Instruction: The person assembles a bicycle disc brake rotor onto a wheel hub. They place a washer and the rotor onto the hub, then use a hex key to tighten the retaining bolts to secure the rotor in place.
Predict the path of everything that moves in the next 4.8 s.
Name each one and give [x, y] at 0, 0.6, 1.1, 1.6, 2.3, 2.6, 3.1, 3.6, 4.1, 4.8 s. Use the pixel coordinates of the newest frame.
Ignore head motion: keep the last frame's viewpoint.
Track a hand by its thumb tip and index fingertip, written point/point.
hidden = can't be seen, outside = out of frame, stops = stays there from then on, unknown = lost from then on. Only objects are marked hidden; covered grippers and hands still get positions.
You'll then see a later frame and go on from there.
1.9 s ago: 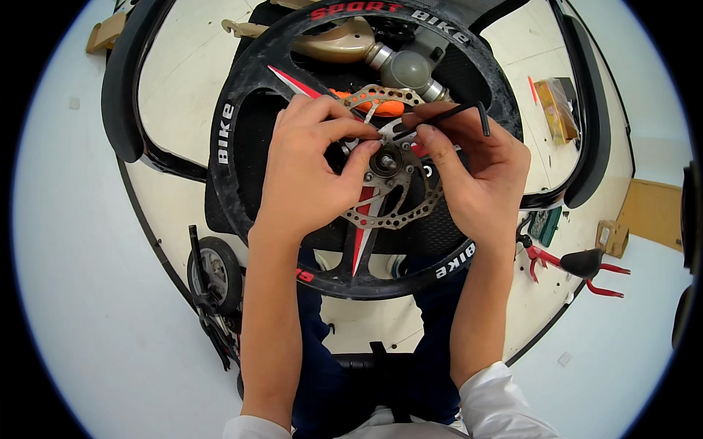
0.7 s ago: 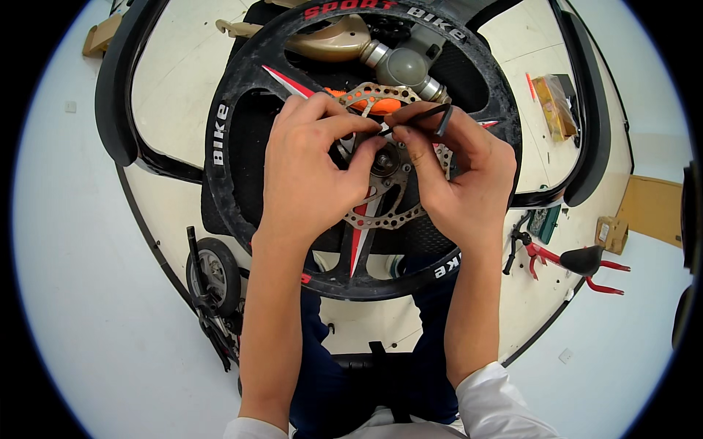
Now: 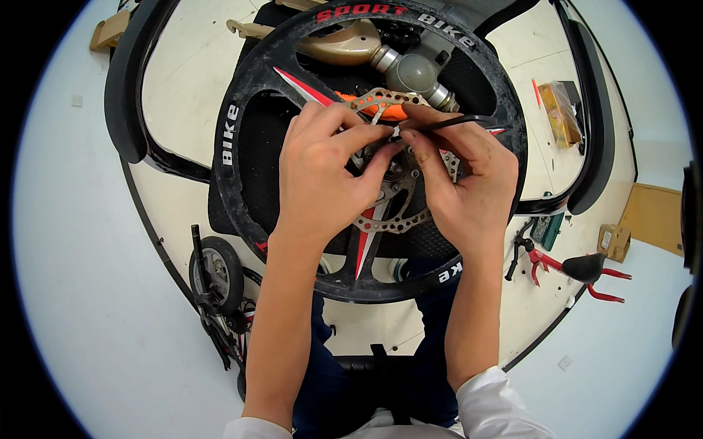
black L-shaped hex key: [442, 124] [428, 129] [430, 117] [438, 123] [471, 129] [489, 129] [488, 130] [452, 110] [449, 116] [433, 120]
right hand: [414, 136]/[414, 114] [418, 141]/[413, 107] [414, 135]/[418, 119] [417, 141]/[417, 122] [440, 137]/[440, 121] [459, 135]/[460, 116] [462, 138]/[461, 122] [445, 125]/[437, 111] [428, 121]/[416, 116] [407, 138]/[413, 118]

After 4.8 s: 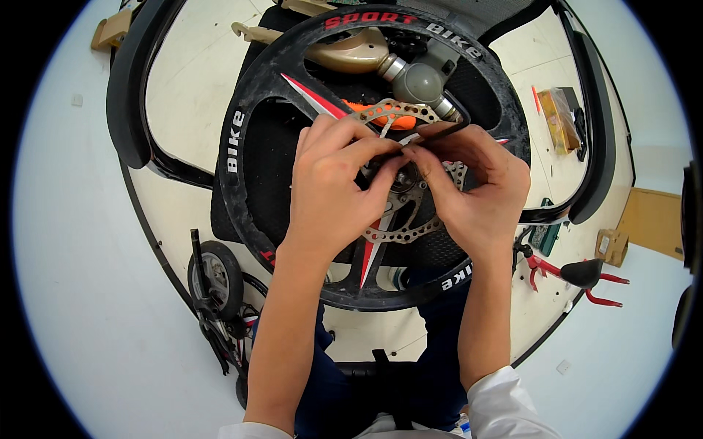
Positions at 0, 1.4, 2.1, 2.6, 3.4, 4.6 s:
black L-shaped hex key: [443, 133] [447, 138] [451, 141] [446, 142] [453, 135] [482, 136]
right hand: [416, 149]/[423, 130] [427, 154]/[422, 138] [419, 149]/[421, 128] [424, 152]/[414, 117] [424, 151]/[423, 134] [444, 143]/[445, 130]

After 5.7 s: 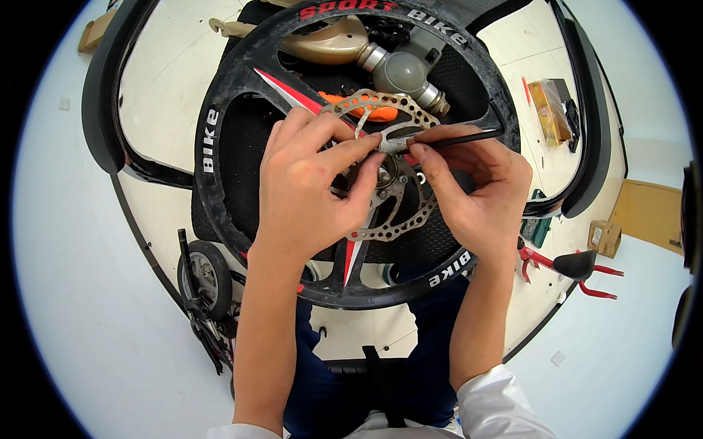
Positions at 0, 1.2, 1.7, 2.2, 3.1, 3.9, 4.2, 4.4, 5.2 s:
black L-shaped hex key: [461, 139] [461, 139] [430, 125] [396, 136] [390, 150] [394, 141] [392, 140] [392, 145] [419, 134]
left hand: [364, 156]/[376, 138] [363, 152]/[369, 136] [370, 153]/[367, 140] [352, 157]/[366, 137] [327, 136]/[332, 104] [330, 136]/[325, 104] [329, 136]/[322, 104] [334, 134]/[326, 103] [330, 131]/[321, 113]
right hand: [419, 153]/[423, 134] [422, 152]/[425, 134] [411, 146]/[410, 125] [388, 153]/[388, 133] [393, 156]/[372, 135] [391, 152]/[388, 134] [390, 151]/[389, 135] [395, 151]/[394, 135] [403, 147]/[399, 133]

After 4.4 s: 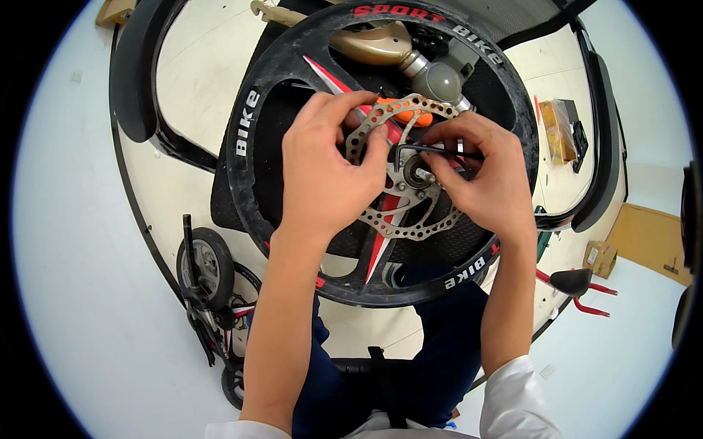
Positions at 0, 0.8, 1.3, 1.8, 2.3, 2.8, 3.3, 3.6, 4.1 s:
black L-shaped hex key: [432, 150] [457, 144] [462, 150] [470, 152] [464, 156] [467, 152] [504, 147] [501, 155] [490, 156]
left hand: [379, 133]/[374, 102] [377, 129]/[366, 111] [377, 129]/[367, 111] [378, 128]/[367, 112] [379, 129]/[369, 112] [377, 129]/[366, 112] [382, 140]/[383, 108] [390, 151]/[397, 130] [426, 153]/[435, 134]
right hand: [434, 157]/[434, 141] [440, 154]/[438, 140] [451, 157]/[434, 139] [446, 156]/[447, 142] [447, 157]/[434, 137] [448, 152]/[441, 134] [517, 138]/[481, 134] [505, 147]/[484, 143] [480, 156]/[467, 150]

